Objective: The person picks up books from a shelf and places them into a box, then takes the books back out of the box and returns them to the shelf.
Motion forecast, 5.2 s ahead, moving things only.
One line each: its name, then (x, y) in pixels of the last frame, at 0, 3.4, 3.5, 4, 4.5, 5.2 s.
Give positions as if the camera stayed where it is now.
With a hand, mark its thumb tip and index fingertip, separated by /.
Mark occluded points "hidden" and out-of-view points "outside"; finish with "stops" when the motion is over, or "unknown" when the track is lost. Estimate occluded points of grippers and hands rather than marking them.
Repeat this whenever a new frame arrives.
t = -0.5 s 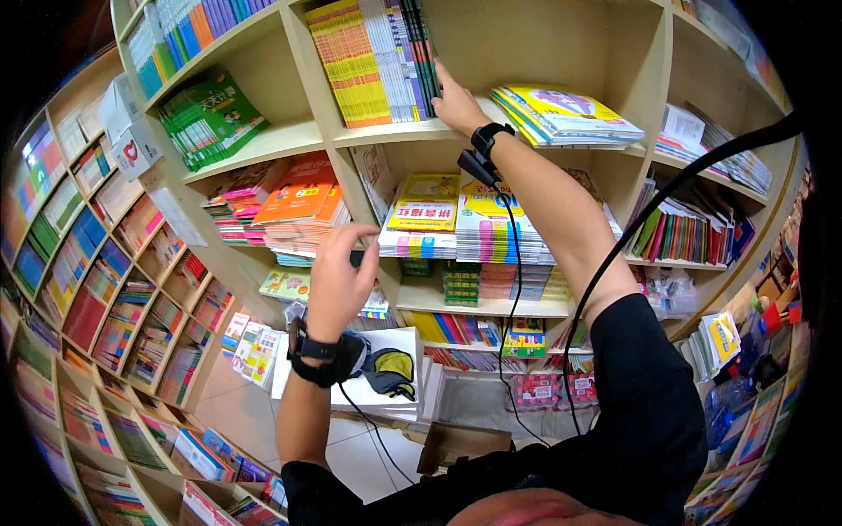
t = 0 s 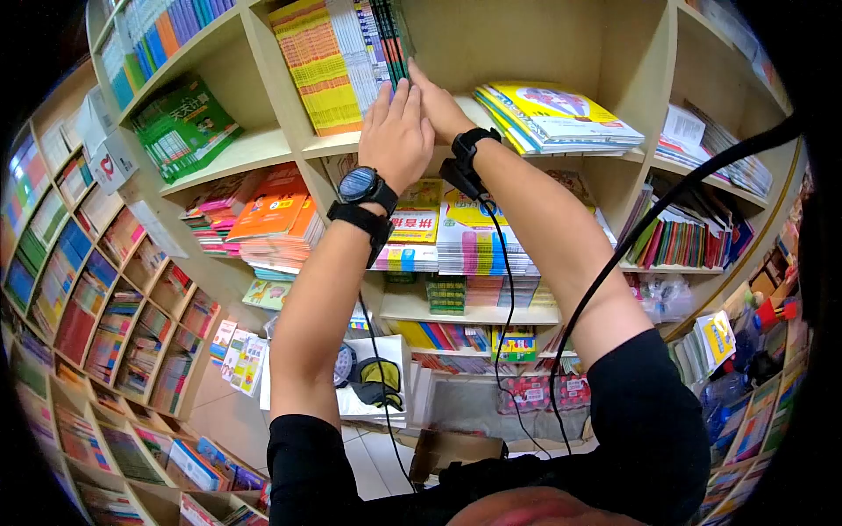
green and white workbook bundle: hidden (406, 474) (393, 471) (297, 327) (419, 48) (439, 36)
left hand: (423, 120)/(413, 85) (384, 478)/(384, 492) (371, 476)/(372, 486) (200, 381)/(218, 351) outside (472, 53)/outside
right hand: (405, 79)/(401, 68) (387, 100)/(390, 56) (390, 125)/(388, 79) (428, 325)/(397, 273) (476, 166)/(476, 83) (458, 138)/(465, 72)

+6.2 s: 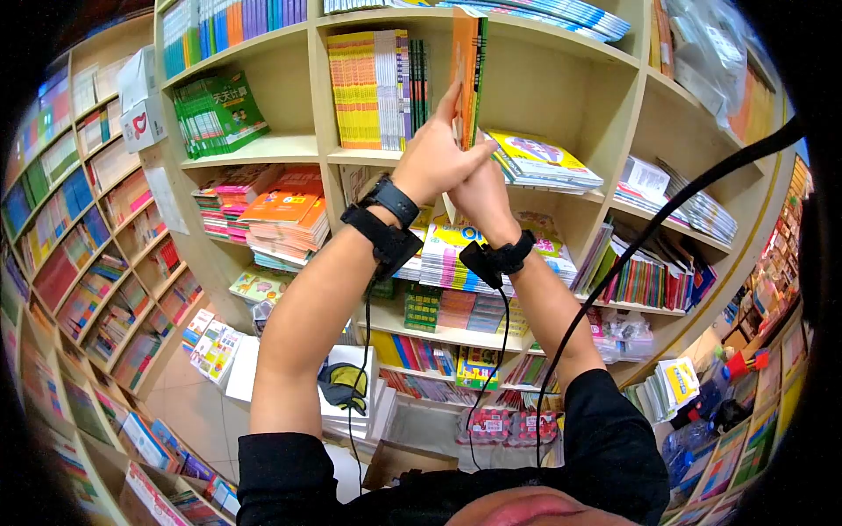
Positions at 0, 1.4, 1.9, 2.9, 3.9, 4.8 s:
green and white workbook bundle: (470, 76) (524, 160) (527, 168) (557, 162) (534, 154) (534, 154)
left hand: (487, 136)/(452, 80) (538, 143)/(544, 150) (527, 174)/(531, 170) (412, 224)/(423, 226) (393, 484)/(391, 482) (413, 485)/(402, 485)
right hand: (442, 163)/(467, 121) (606, 214)/(605, 192) (606, 222)/(607, 206) (551, 181)/(545, 169) (537, 171)/(529, 156) (536, 153)/(553, 162)

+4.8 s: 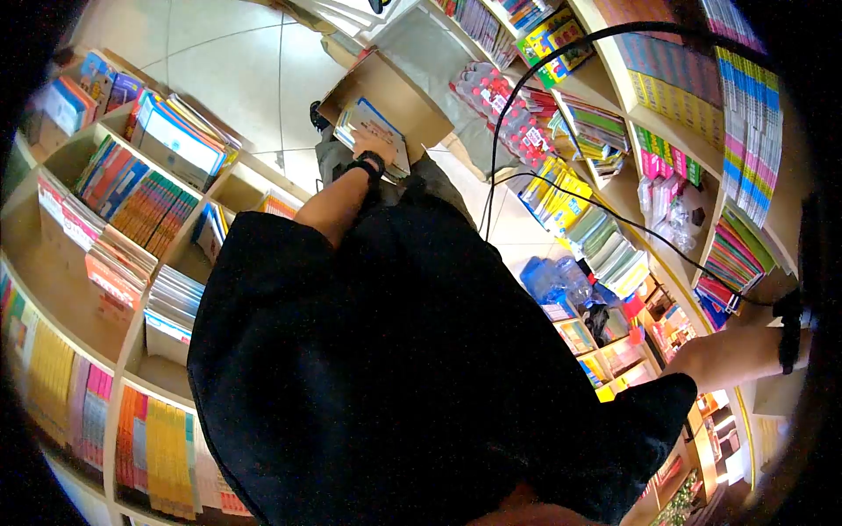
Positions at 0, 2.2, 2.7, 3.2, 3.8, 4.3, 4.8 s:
left hand: (385, 136)/(369, 126) (394, 119)/(365, 120) (387, 124)/(391, 125) (358, 138)/(361, 134) unknown

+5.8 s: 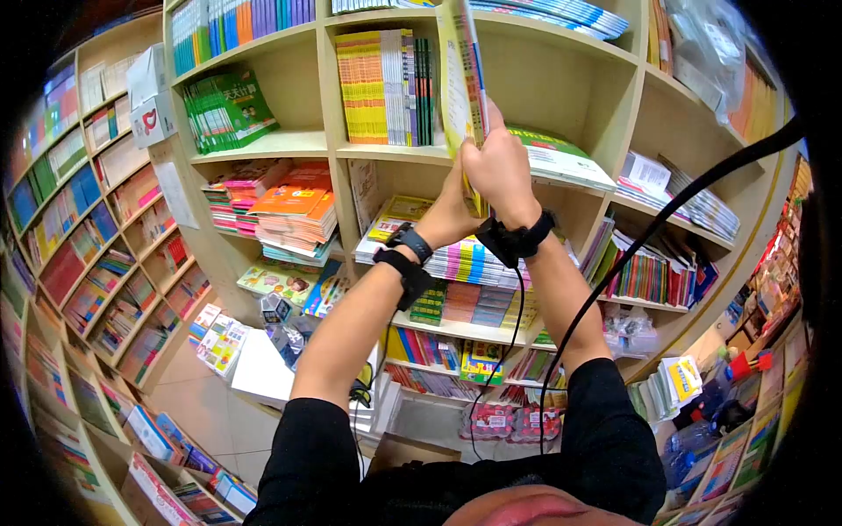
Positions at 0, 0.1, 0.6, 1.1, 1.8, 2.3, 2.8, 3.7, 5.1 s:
white workbook bundle with blue trim: (463, 85) (448, 78) (427, 65) (446, 69) (455, 85) (434, 67) (444, 80) (447, 86) (616, 138)
left hand: (502, 219)/(473, 152) (510, 207)/(497, 153) (504, 174)/(504, 142) (492, 188)/(477, 139) (442, 89)/(441, 78) (443, 61)/(454, 67) (427, 121)/(427, 113) (441, 134)/(429, 127) (488, 148)/(472, 120)
right hand: (472, 136)/(489, 93) (471, 140)/(481, 97) (465, 113)/(470, 94) (464, 118)/(476, 98) (473, 122)/(483, 97) (454, 115)/(462, 99) (449, 105)/(458, 94) (452, 110)/(460, 106) (651, 140)/(658, 113)

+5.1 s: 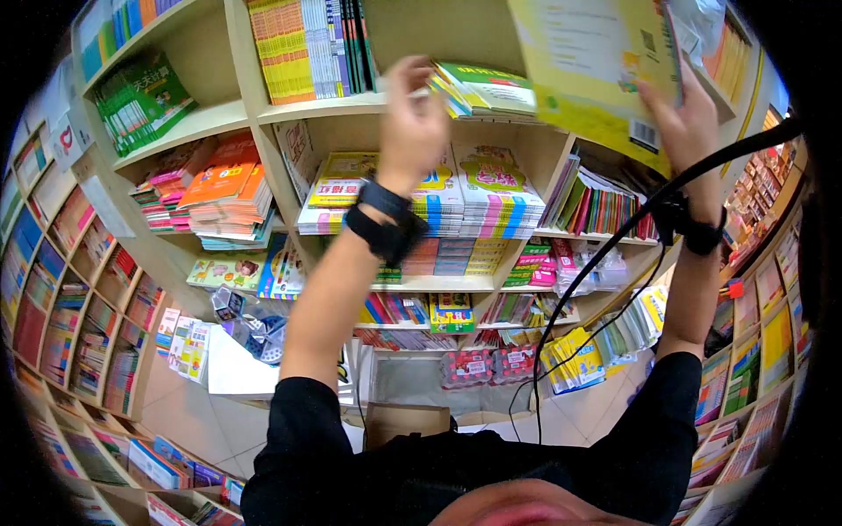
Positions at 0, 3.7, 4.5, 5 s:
white workbook bundle with blue trim: (599, 72) hidden (516, 87) (516, 87)
blue and white workbook bundle: hidden hidden (363, 362) (459, 369)

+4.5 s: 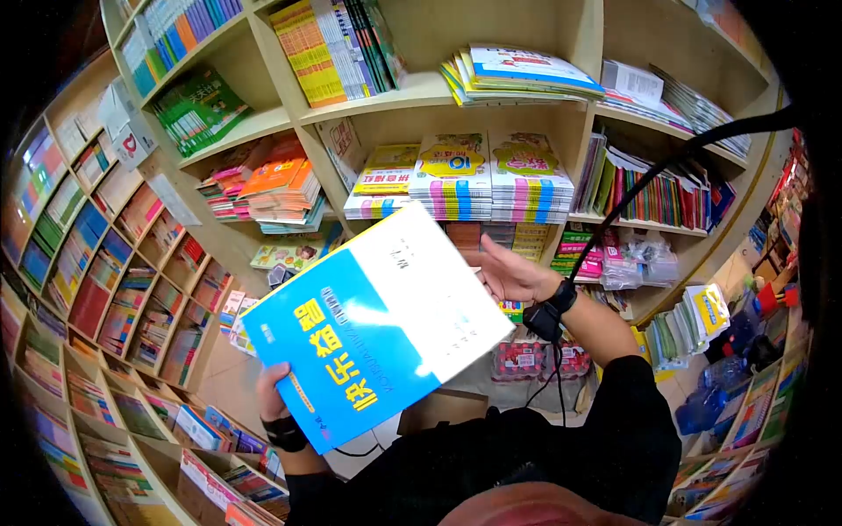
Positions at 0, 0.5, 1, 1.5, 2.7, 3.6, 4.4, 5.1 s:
green and white workbook bundle: (526, 87) (526, 87) (526, 87) (526, 87) (526, 87) (526, 87) (525, 89) (491, 87)
white workbook bundle with blue trim: (529, 67) (529, 67) (529, 67) (529, 67) (529, 67) (529, 67) (524, 80) (499, 78)
blue and white workbook bundle: (375, 325) (465, 342) (515, 126) (538, 34) (527, 61) (525, 63) (525, 61) (505, 65)
left hand: (287, 364)/(298, 333) (367, 322)/(393, 321) (358, 287)/(404, 281) (340, 316)/(366, 312) (467, 37)/(484, 68) (435, 82)/(431, 83) (466, 85)/(475, 77) (479, 112)/(458, 99)
right hand: (483, 237)/(450, 264) (543, 321)/(518, 308) (657, 180)/(623, 153) (589, 47)/(581, 43) (586, 61)/(573, 65) (567, 53)/(558, 63) (563, 63)/(560, 67) (588, 72)/(567, 76)

